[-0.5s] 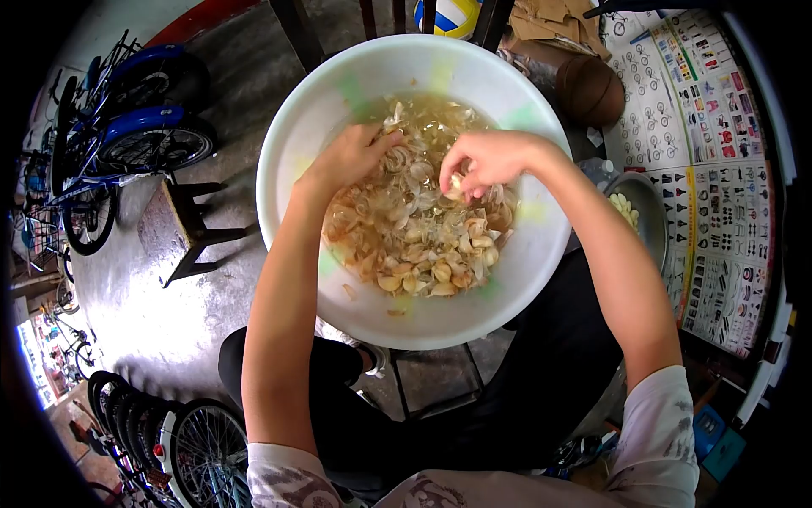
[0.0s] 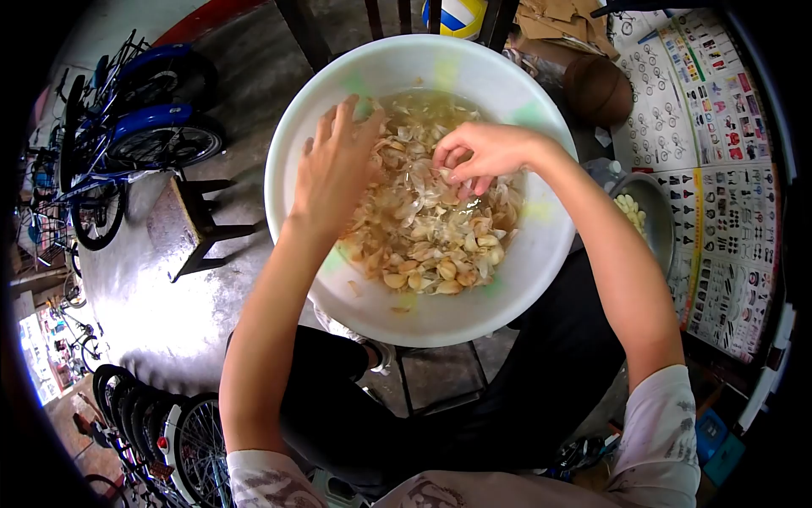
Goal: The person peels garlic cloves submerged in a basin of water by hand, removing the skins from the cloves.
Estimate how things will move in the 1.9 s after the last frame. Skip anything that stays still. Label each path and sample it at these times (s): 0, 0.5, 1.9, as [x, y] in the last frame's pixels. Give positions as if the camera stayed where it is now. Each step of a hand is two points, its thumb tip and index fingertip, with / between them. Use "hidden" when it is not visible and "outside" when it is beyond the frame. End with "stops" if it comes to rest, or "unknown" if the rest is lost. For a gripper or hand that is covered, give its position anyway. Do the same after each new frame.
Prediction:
pale garlic clove: [447, 173] [400, 145] [368, 129]
left hand: [375, 163]/[383, 112] [406, 159]/[403, 129] [355, 132]/[361, 115]
right hand: [455, 183]/[441, 175] [411, 149]/[407, 146] [441, 155]/[411, 155]

